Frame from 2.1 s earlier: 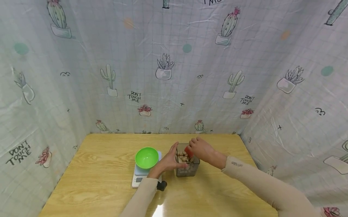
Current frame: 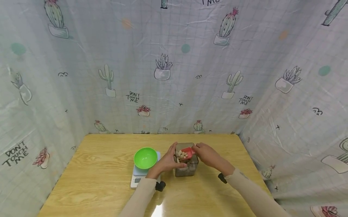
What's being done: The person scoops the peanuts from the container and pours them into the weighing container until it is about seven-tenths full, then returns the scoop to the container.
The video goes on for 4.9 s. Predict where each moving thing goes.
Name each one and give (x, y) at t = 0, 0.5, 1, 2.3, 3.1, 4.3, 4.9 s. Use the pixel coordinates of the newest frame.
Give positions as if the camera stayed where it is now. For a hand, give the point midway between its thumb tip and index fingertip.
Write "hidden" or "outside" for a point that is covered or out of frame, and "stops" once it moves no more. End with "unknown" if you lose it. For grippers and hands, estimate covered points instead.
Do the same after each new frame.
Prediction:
red plastic scoop: (187, 153) (189, 152) (190, 151) (185, 141) (165, 144) (154, 153) (154, 154)
left hand: (181, 153) (181, 153) (181, 153) (167, 144) (144, 152) (142, 158) (142, 158)
right hand: (192, 153) (195, 153) (196, 152) (192, 142) (171, 144) (159, 151) (158, 149)

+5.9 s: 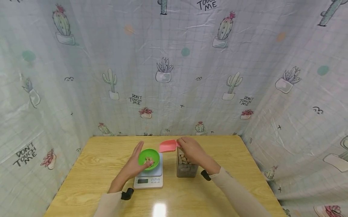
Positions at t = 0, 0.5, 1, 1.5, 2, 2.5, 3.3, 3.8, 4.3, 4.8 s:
red plastic scoop: (169, 146) (183, 144) (190, 146) (190, 151) (189, 154) (187, 154) (186, 156) (187, 155) (187, 153) (188, 152)
left hand: (146, 152) (157, 149) (175, 151) (183, 153) stops
right hand: (176, 146) (191, 145) (198, 148) (197, 149) (195, 152) (192, 153) (190, 156) (190, 155) (192, 154) (192, 153)

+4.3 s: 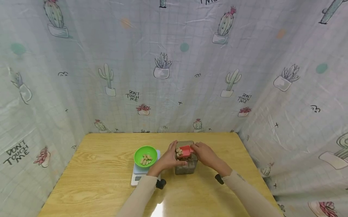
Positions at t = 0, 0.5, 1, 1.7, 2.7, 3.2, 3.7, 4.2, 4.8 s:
red plastic scoop: (185, 151) (186, 149) (187, 148) (189, 148) (190, 141) (184, 138) (175, 139) (163, 143) (156, 148)
left hand: (181, 151) (181, 151) (181, 151) (181, 151) (176, 145) (157, 141) (143, 145) (139, 151) (140, 156)
right hand: (190, 152) (190, 150) (193, 149) (195, 150) (197, 143) (191, 140) (182, 139) (170, 143) (162, 147)

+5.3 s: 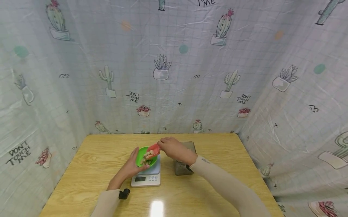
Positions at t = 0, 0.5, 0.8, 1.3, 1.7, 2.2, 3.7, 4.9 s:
red plastic scoop: (153, 151) (156, 149) (156, 147) (163, 146) (171, 145) (183, 144) (185, 150) (184, 153)
left hand: (142, 156) (142, 157) (141, 156) (136, 149) (142, 147) (164, 147) (181, 151) (181, 151)
right hand: (158, 148) (160, 145) (161, 145) (170, 145) (179, 143) (192, 141) (189, 147) (188, 151)

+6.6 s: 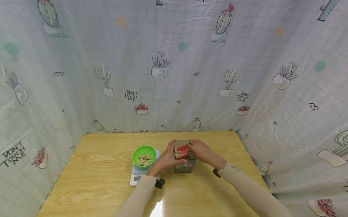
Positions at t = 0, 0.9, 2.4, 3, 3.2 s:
red plastic scoop: (183, 151) (186, 148) (187, 137) (178, 135) (174, 136)
right hand: (186, 150) (192, 148) (193, 138) (184, 136) (180, 137)

